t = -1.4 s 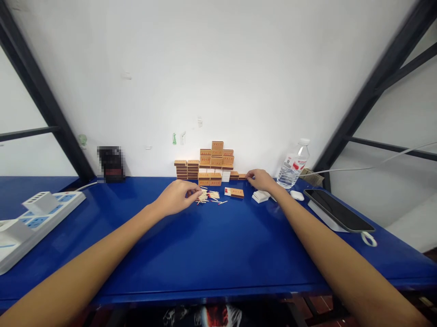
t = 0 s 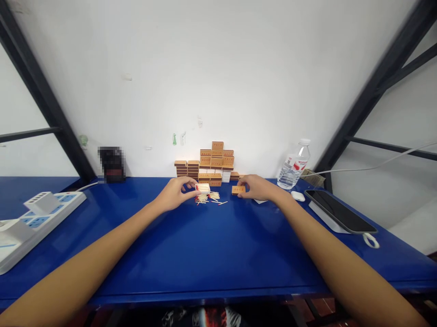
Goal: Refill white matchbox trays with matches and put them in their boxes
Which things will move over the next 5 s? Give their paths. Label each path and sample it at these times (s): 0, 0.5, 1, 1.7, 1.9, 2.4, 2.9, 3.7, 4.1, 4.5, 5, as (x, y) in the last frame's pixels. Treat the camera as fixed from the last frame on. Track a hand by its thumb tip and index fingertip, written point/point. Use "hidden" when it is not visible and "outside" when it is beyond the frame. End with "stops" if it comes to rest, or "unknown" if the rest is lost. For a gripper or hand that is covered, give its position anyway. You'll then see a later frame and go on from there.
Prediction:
orange matchbox sleeve: (238, 190) (247, 172) stops
white matchbox tray: (203, 188) (203, 189) (203, 189) (213, 180) (213, 181) (212, 183) (212, 183) (215, 183) (281, 184) (277, 192) (277, 192)
left hand: (201, 193)/(199, 188) (202, 193)/(199, 188) (202, 194)/(200, 189) (210, 187)/(208, 179) (209, 183)/(209, 179) (207, 182)/(207, 181) (208, 186)/(208, 184) (207, 182)/(208, 180) (193, 177)/(193, 175) (184, 167)/(184, 164) (183, 167)/(180, 163)
right hand: (239, 196)/(239, 190) (248, 176)/(248, 171) (248, 174)/(246, 170) (215, 179)/(219, 185) (215, 180)/(217, 185) (214, 186)/(216, 185) (218, 187)/(217, 186) (220, 182)/(222, 183) (278, 183)/(285, 186) (276, 186)/(280, 188) (268, 186)/(273, 188)

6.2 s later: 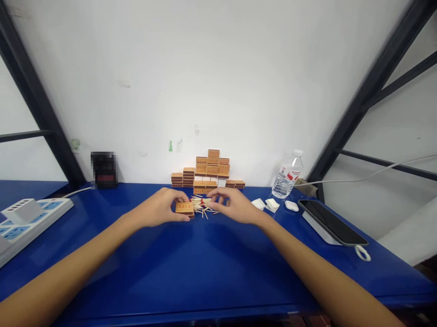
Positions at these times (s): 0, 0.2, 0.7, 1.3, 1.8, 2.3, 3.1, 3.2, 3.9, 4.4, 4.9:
orange matchbox sleeve: (184, 207) (192, 210) (203, 203) (199, 199) (209, 196) (211, 195) (232, 180) stops
white matchbox tray: hidden hidden hidden hidden (194, 199) (193, 198) (170, 200) stops
orange matchbox sleeve: (186, 214) (186, 218) (184, 226) (184, 226) (184, 226) (184, 226) (184, 226) (184, 226) (190, 214) (193, 207) (200, 205)
left hand: (190, 219)/(188, 207) (202, 227)/(203, 207) (195, 217)/(195, 200) (198, 209)/(196, 197) (197, 207)/(196, 195) (197, 206)/(194, 195) (178, 201)/(175, 195) (182, 202)/(181, 195) (189, 222)/(187, 216) (196, 214)/(195, 206) (199, 215)/(199, 205)
right hand: (209, 204)/(208, 200) (197, 220)/(196, 212) (211, 211)/(213, 206) (206, 197)/(206, 200) (213, 193)/(216, 199) (212, 196)/(220, 202) (233, 180)/(237, 185) (233, 180)/(237, 185) (218, 189)/(219, 198) (202, 199)/(205, 208) (206, 201)/(210, 209)

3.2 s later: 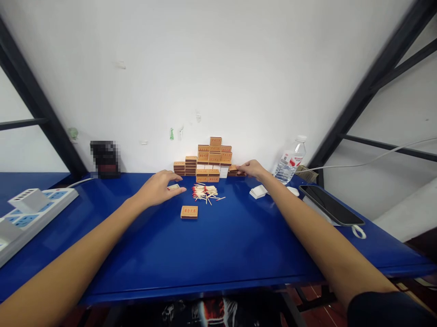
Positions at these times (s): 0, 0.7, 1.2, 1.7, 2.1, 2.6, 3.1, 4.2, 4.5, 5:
white matchbox tray: (174, 187) (174, 187) (174, 187) (174, 187) (174, 187) (174, 187) (174, 189) (195, 180) (200, 177) (201, 177)
orange matchbox sleeve: (189, 212) (194, 200) (198, 193) (204, 191) (240, 164) (242, 167) stops
white matchbox tray: hidden hidden hidden (194, 193) (198, 194) (202, 209) (202, 209) (215, 178) (213, 177) (213, 175)
left hand: (186, 189)/(184, 183) (194, 208)/(191, 202) (200, 200)/(199, 193) (203, 200)/(202, 192) (199, 202)/(196, 195) (187, 190)/(183, 185) (175, 195)/(169, 189) (192, 186)/(191, 178) (198, 184)/(196, 174) (199, 183)/(199, 174)
right hand: (234, 168)/(238, 173) (221, 176)/(222, 185) (206, 186)/(209, 194) (210, 188)/(213, 195) (244, 165)/(246, 170) (243, 168)/(247, 171) (242, 167)/(246, 165) (218, 183)/(219, 176) (214, 183)/(217, 174) (216, 179)/(217, 171)

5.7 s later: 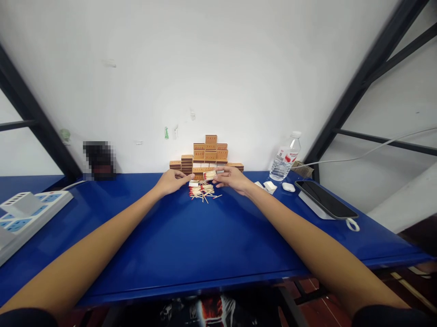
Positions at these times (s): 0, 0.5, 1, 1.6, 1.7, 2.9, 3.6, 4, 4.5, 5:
left hand: (195, 179)/(189, 181) (199, 187)/(188, 188) (195, 183)/(185, 186) (192, 181)/(191, 183) (193, 181)/(192, 184) (193, 182)/(194, 180) (194, 179)/(195, 177) (193, 178)/(194, 175) (194, 182)/(195, 176) (192, 183)/(194, 178)

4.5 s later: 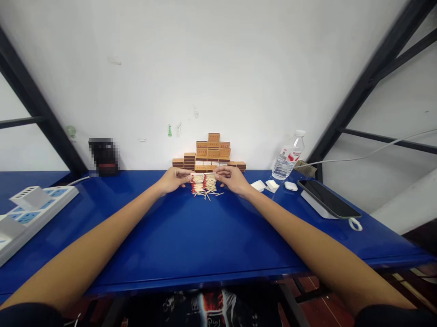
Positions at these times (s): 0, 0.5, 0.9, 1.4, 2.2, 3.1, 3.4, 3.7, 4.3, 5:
white matchbox tray: (197, 175) (197, 176) (196, 177) (196, 178) (188, 171) (180, 175) (205, 165) (248, 173) (251, 182) (251, 182)
white matchbox tray: (210, 174) (210, 175) (209, 176) (209, 178) (219, 168) (252, 169) (255, 174) (264, 175) (262, 177) (260, 179)
left hand: (196, 179)/(197, 173) (194, 181)/(196, 176) (192, 181)/(196, 175) (191, 180)/(195, 176) (185, 174)/(186, 170) (179, 174)/(177, 173) (203, 163)/(201, 165) (246, 171)/(243, 174) (231, 173)/(228, 174) (204, 195)/(201, 189)
right hand: (213, 177)/(213, 173) (213, 178)/(213, 175) (215, 178)/(212, 175) (217, 178)/(212, 177) (224, 168)/(223, 165) (255, 165)/(256, 167) (257, 170)/(256, 171) (264, 171)/(262, 171) (245, 164)/(243, 166) (214, 182)/(208, 186)

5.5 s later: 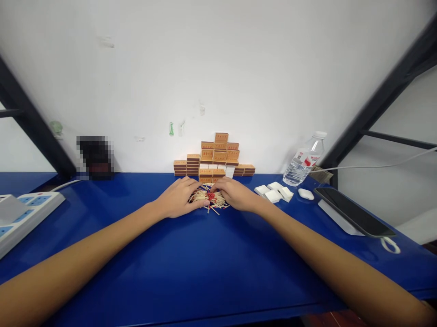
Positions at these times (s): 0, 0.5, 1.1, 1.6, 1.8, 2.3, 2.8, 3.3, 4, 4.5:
right hand: (222, 190)/(211, 194) (219, 186)/(217, 187) (222, 184)/(218, 185) (225, 186)/(217, 188) (225, 187)/(218, 188) (224, 187)/(215, 189) (229, 184)/(227, 183) (226, 190)/(230, 195) (230, 194)/(230, 192) (222, 193)/(223, 194)

